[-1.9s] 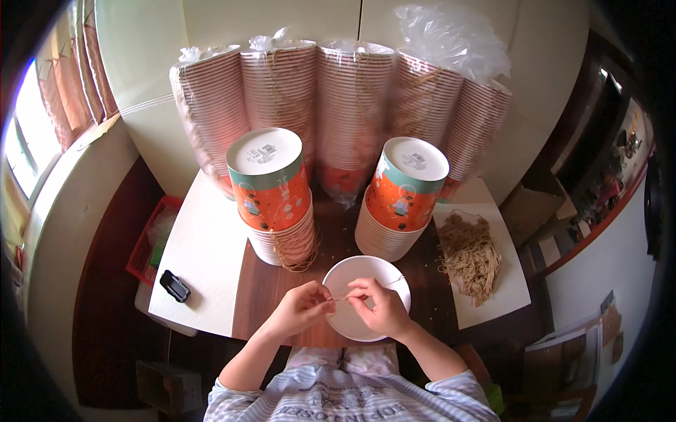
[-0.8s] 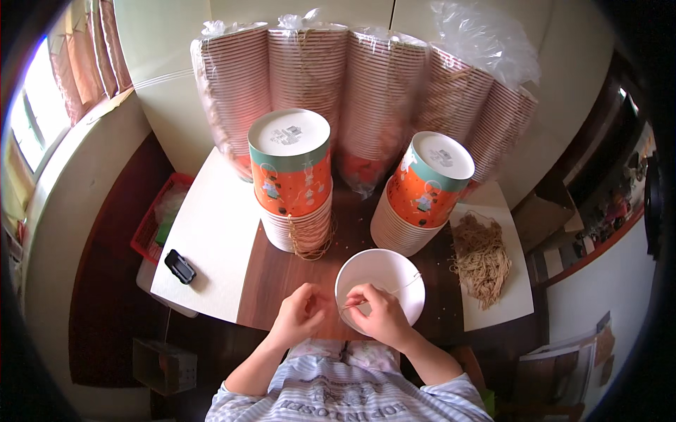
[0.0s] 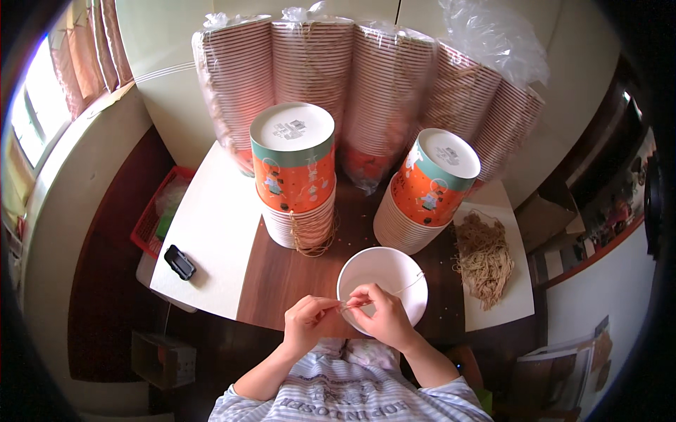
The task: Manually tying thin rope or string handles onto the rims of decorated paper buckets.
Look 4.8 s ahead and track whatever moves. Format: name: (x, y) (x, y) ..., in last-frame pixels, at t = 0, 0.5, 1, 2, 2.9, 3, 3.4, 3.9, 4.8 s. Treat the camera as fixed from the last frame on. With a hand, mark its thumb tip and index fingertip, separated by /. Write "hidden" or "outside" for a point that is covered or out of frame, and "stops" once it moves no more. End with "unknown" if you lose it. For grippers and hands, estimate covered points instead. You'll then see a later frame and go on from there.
left hand: (332, 309)/(335, 303) (335, 312)/(338, 306) (336, 314)/(337, 307) (336, 312)/(328, 307) (337, 319)/(339, 309) (339, 319)/(340, 314) (343, 316)/(344, 313) (331, 306)/(328, 307) (348, 319)/(347, 308)
right hand: (351, 308)/(356, 296) (351, 307)/(355, 295) (348, 309)/(354, 298) (348, 320)/(346, 311) (354, 312)/(359, 308) stops

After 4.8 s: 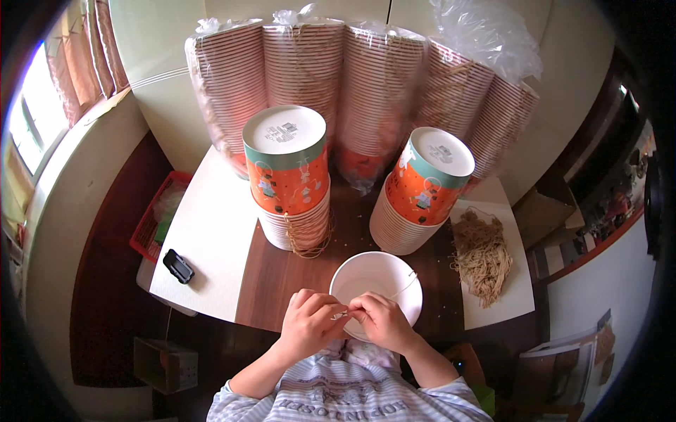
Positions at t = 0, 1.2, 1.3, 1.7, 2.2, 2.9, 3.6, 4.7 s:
orange and teal paper bucket: (376, 289) (373, 282) (367, 270) (367, 267) (367, 268) (371, 270) (377, 268) (297, 215)
piece of tan twine: (345, 313) (338, 329) (392, 299) (391, 298) (395, 298) (396, 295) (390, 294) hidden
left hand: (344, 319)/(343, 308) (330, 323)/(328, 319) (331, 321)/(330, 315) (343, 318)/(349, 314) (343, 314)/(346, 315) (339, 304)/(342, 306) (346, 297)/(347, 301) (241, 184)/(249, 175)
right hand: (352, 312)/(354, 307) (348, 346)/(344, 337) (353, 334)/(353, 322) (355, 333)/(353, 328) (358, 328)/(357, 326) (353, 333)/(354, 332) (348, 333)/(353, 336) (370, 149)/(354, 150)

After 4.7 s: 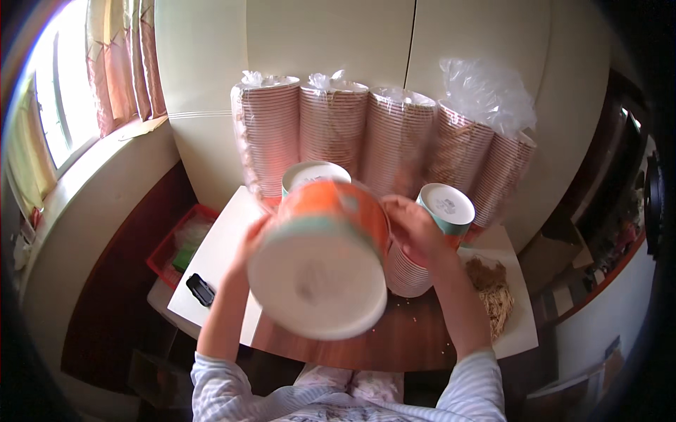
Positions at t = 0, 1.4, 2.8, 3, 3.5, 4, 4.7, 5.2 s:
orange and teal paper bucket: (322, 253) (319, 206) stops
orange and teal paper bucket: (445, 216) (445, 216) (437, 224) (441, 218) (510, 193) (390, 307) (373, 326) (382, 329)
left hand: (274, 224)/(281, 217) (280, 209)/(285, 216) (378, 311)/(381, 292) (395, 302)/(397, 272) (403, 292)/(407, 263) (334, 292)/(346, 287) (339, 331)/(336, 306) (356, 344)/(343, 316)
right hand: (387, 201)/(374, 202) (352, 225)/(348, 224) (442, 221)/(448, 222) (447, 214)/(453, 214) (559, 227)/(558, 225) (440, 306)/(425, 300) (457, 301)/(456, 295) (450, 290)/(452, 288)

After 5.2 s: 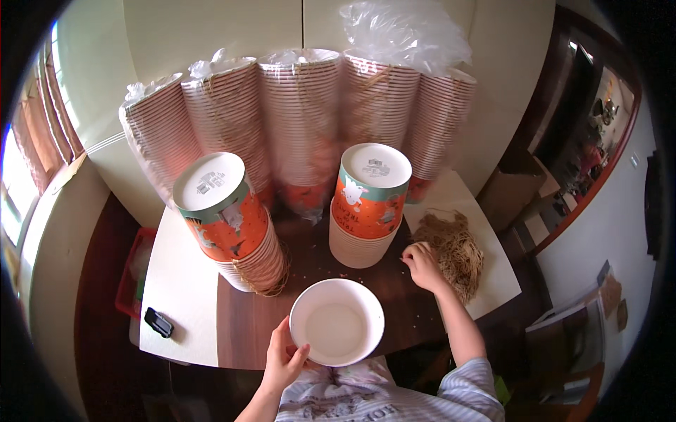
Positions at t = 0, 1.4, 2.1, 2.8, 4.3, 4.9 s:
piece of tan twine: (405, 261) (372, 292) (369, 291) (368, 290) (349, 290) (345, 293)
left hand: (311, 346)/(291, 318) (289, 328)/(289, 324) (285, 325)/(287, 319) (288, 331)/(291, 318) (296, 320)/(297, 319) (286, 320)/(283, 316)
right hand: (405, 259)/(407, 256) (308, 327)/(302, 322) (305, 323)/(304, 321) (303, 323)/(301, 320) (309, 317)/(305, 315) (298, 333)/(299, 327)

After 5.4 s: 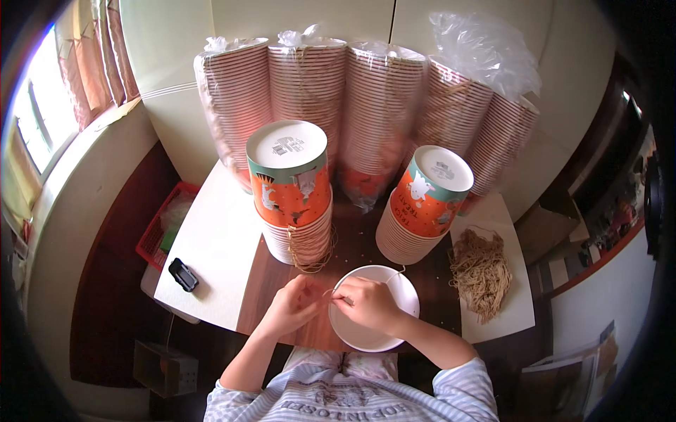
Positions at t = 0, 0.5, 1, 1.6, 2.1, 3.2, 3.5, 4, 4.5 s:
left hand: (322, 301)/(318, 289) (320, 306)/(320, 299) (322, 300)/(323, 293) (325, 301)/(326, 298) (323, 300)/(321, 283) (323, 300)/(319, 299) (319, 306)/(318, 301) (328, 303)/(325, 306) (318, 299)/(313, 301)

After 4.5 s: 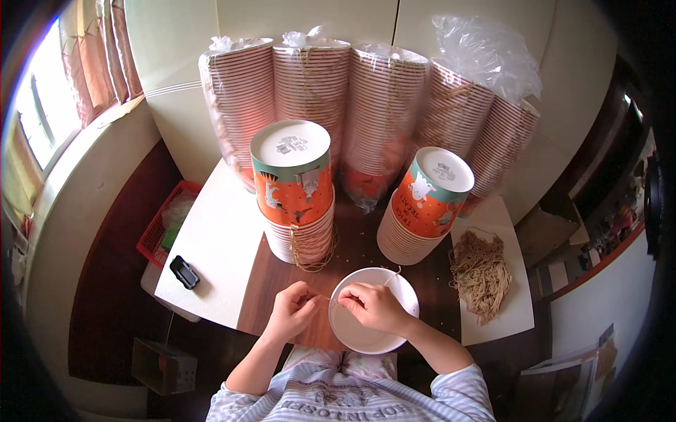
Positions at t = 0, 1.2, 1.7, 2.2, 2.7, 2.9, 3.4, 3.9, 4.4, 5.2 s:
orange and teal paper bucket: (374, 310) (381, 279) (374, 282) (373, 284) (373, 284) (374, 284) (375, 281) (378, 279) (378, 278) (380, 293)
piece of tan twine: (333, 301) (339, 308) (340, 336) (343, 333) (337, 339) (336, 343) (335, 345) (335, 342) (358, 343) (391, 328)
left hand: (320, 297)/(315, 299) (316, 312)/(314, 312) (334, 333)/(336, 330) (341, 338)/(344, 339) (336, 336)/(339, 338) (338, 325)/(339, 328) (343, 308)/(347, 311) (346, 306)/(349, 309) (329, 287)/(331, 281) (371, 330)/(380, 322)
right hand: (343, 301)/(344, 299) (359, 326)/(365, 316) (339, 352)/(341, 349) (339, 354)/(342, 352) (339, 359)/(343, 357) (336, 368)/(339, 365) (334, 377)/(334, 372) (331, 377)/(335, 375) (371, 380)/(373, 378) (445, 281)/(438, 303)

